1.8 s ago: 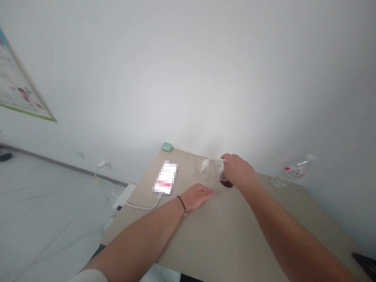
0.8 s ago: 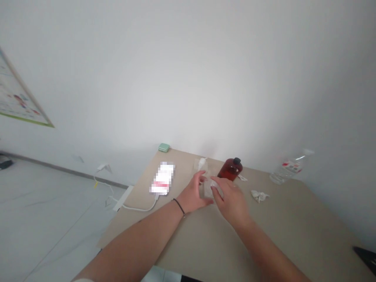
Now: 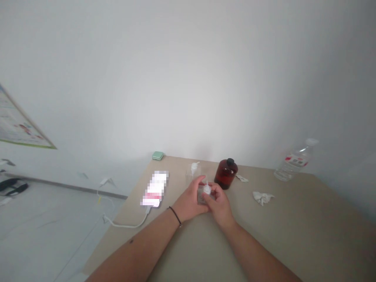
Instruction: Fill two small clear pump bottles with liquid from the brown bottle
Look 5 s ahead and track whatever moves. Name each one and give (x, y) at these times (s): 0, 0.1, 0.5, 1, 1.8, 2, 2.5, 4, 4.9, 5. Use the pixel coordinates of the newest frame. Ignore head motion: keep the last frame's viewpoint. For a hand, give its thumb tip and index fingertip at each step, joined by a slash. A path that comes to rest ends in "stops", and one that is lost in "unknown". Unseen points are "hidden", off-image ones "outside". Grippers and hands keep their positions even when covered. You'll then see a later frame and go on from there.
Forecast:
left hand: (209, 211)/(205, 178) (210, 210)/(211, 183) (210, 208)/(212, 186) (210, 209)/(211, 185) (211, 210)/(212, 182) stops
right hand: (203, 192)/(209, 194) (204, 193)/(208, 195) (203, 192)/(207, 194) (203, 191)/(207, 192) (203, 191)/(200, 189) (202, 193)/(203, 185) stops

